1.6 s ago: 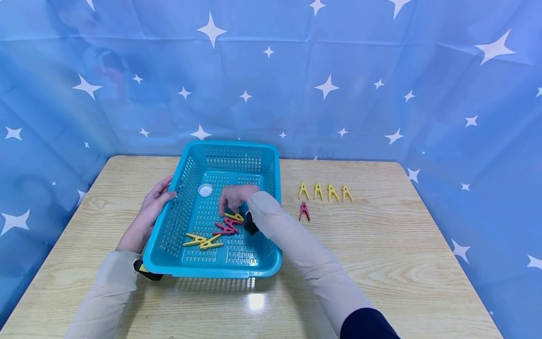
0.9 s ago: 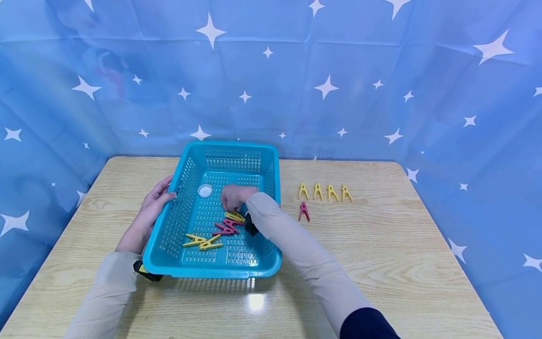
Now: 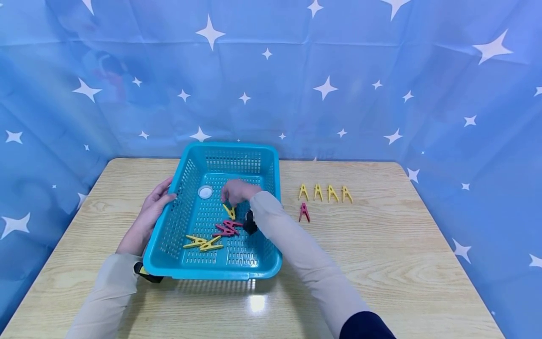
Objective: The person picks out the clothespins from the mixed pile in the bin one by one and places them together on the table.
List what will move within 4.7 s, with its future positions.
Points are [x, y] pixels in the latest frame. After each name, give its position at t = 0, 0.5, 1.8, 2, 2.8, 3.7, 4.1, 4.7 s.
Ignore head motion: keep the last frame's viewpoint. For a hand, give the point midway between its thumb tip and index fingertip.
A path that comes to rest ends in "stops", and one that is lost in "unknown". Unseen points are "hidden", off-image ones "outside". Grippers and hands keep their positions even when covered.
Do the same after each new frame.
yellow clothespin: [230, 212] [231, 212] [218, 206] [214, 201] [222, 182] [262, 173] [278, 175] [304, 178]
right hand: [235, 204] [235, 209] [228, 205] [223, 201] [232, 183] [271, 176] [288, 178] [313, 183]

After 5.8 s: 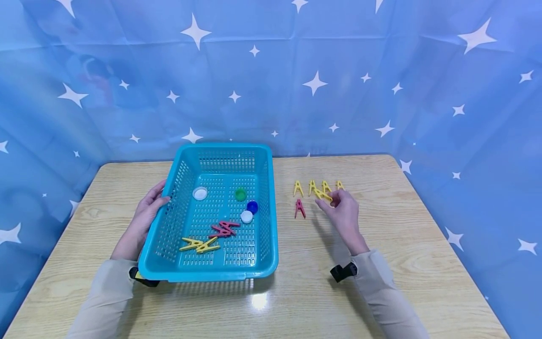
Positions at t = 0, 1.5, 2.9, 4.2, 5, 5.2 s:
yellow clothespin: [323, 196] [317, 207] stops
right hand: [330, 199] [323, 215] [326, 204] [279, 171] [232, 176] [227, 180]

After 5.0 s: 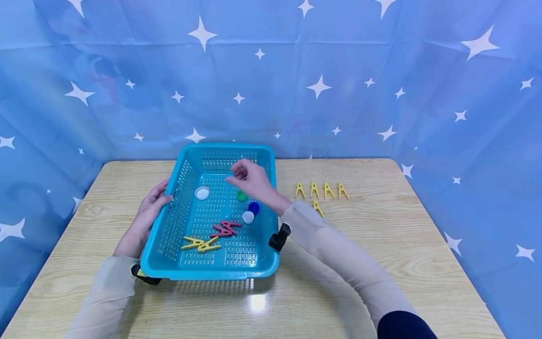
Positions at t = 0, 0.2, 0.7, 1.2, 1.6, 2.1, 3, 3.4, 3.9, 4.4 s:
red clothespin: [229, 225] [229, 225] [229, 225] [229, 225] [229, 225] [231, 225] [222, 218] [220, 217] [217, 214] [216, 212]
right hand: [235, 176] [230, 180] [227, 199] [227, 215] [225, 220] [227, 224] [222, 211] [214, 210] [225, 212] [227, 214]

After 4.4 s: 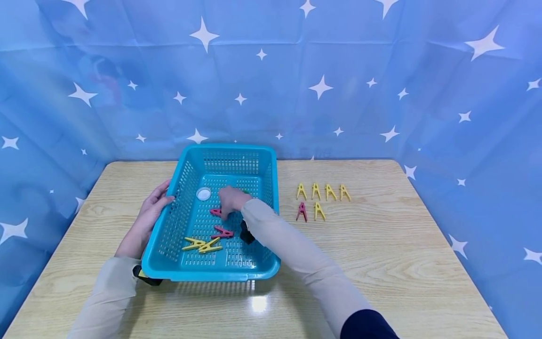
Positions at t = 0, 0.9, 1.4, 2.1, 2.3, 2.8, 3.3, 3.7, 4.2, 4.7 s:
red clothespin: [218, 213] [211, 189] [216, 174] [227, 163] [233, 161] [256, 160] [288, 167] [315, 176] [336, 192] [339, 205]
right hand: [228, 215] [221, 193] [223, 179] [231, 170] [238, 168] [260, 168] [292, 173] [320, 182] [341, 197] [346, 209]

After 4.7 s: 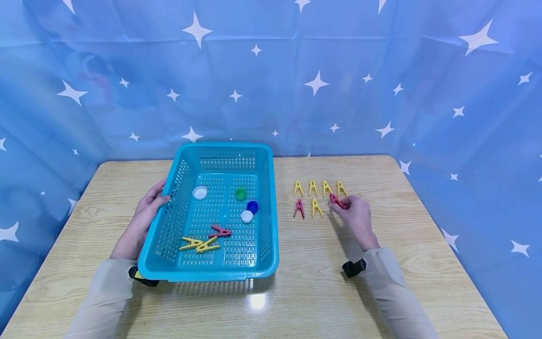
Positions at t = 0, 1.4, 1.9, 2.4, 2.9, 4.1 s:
right hand: [343, 205] [337, 213] [338, 213] [340, 195] [321, 175] [230, 176]

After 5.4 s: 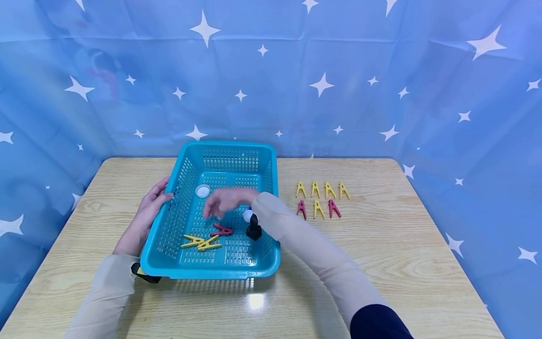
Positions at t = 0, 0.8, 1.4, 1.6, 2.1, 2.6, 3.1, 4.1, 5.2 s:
red clothespin: [223, 231] [224, 230] [221, 229] [221, 230] [219, 229] [214, 219] [213, 212] [221, 177] [266, 166]
right hand: [218, 218] [224, 228] [232, 222] [228, 221] [227, 225] [226, 219] [225, 214] [227, 184] [272, 174]

